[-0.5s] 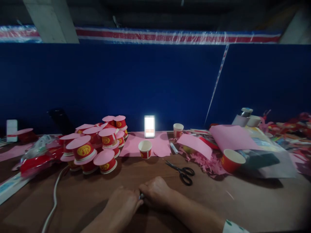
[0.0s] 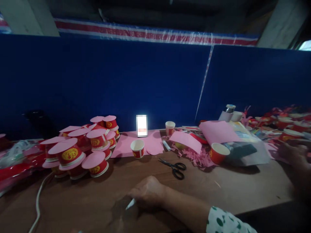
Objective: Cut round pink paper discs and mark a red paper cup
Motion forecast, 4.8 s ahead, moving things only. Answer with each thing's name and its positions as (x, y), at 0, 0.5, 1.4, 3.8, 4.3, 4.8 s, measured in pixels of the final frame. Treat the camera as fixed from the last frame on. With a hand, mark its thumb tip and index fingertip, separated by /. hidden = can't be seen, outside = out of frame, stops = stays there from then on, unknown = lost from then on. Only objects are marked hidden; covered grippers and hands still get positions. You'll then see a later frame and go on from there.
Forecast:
white marker pen: (132, 203) (150, 175) (141, 194) (141, 189) (143, 184) (153, 162)
blue marker cap: hidden (125, 180) (170, 152) (173, 151) stops
right hand: (137, 199)/(136, 195) (146, 177)/(142, 175) (138, 201)/(138, 196) (140, 196)/(142, 196) (141, 191)/(142, 192) (151, 158)/(148, 164)

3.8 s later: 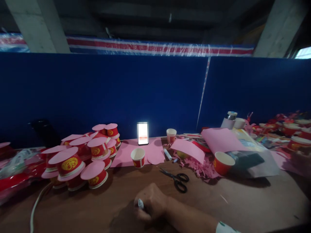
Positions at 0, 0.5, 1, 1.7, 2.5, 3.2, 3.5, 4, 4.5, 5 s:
red paper cup with gold emblem and white stripe: (138, 157) (138, 157) (138, 157) (138, 161) (139, 162) (129, 157) (133, 159) (133, 159) (133, 159) (136, 160)
white marker pen: (141, 204) (143, 198) (154, 174) (153, 176) (151, 178) (147, 179) (145, 180) (145, 179) (167, 157) (157, 172)
right hand: (140, 212)/(142, 212) (141, 206)/(142, 208) (152, 169)/(149, 175) unknown

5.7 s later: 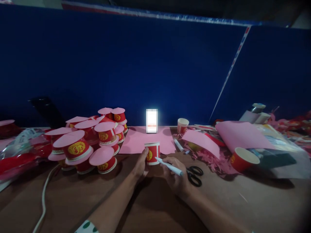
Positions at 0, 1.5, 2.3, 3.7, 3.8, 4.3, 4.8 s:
white marker pen: (170, 166) (169, 165) (168, 165) (167, 168) (168, 168) (171, 166) (175, 163)
right hand: (166, 166)/(163, 164) (165, 165)/(162, 163) (164, 165)/(162, 163) (163, 167)/(161, 167) (164, 167)/(162, 167) (166, 165)/(163, 162) (169, 162)/(166, 156)

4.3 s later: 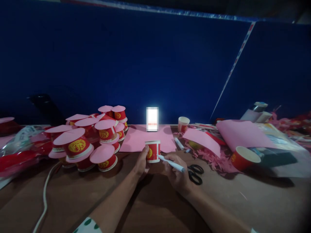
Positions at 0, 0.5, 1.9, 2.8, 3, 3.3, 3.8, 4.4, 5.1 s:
left hand: (148, 145)/(156, 147) (153, 150)/(151, 144) (152, 148)/(154, 142) (149, 145)/(155, 147) stops
right hand: (167, 163)/(164, 161) (170, 160)/(167, 154) (170, 163)/(167, 154) (167, 163)/(164, 160) (167, 163)/(164, 160) (167, 163)/(164, 160) (166, 163)/(164, 161) (166, 163)/(163, 161) (166, 164)/(163, 165)

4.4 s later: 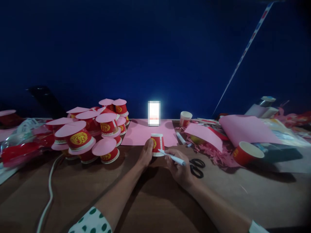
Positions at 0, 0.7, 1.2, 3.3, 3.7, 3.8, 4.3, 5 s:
white marker pen: (174, 158) (173, 159) (175, 157) (177, 151) stops
right hand: (168, 157)/(165, 154) (168, 157)/(166, 158) (170, 156)/(167, 154) (174, 150)/(171, 151) stops

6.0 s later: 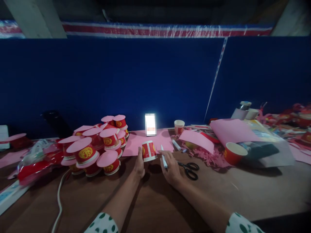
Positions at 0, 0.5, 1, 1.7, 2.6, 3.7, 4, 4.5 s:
white marker pen: (164, 159) (160, 158) (159, 158) (158, 159) stops
right hand: (163, 159)/(158, 152) (161, 163)/(157, 152) (160, 162)/(157, 153) (159, 163)/(155, 156) stops

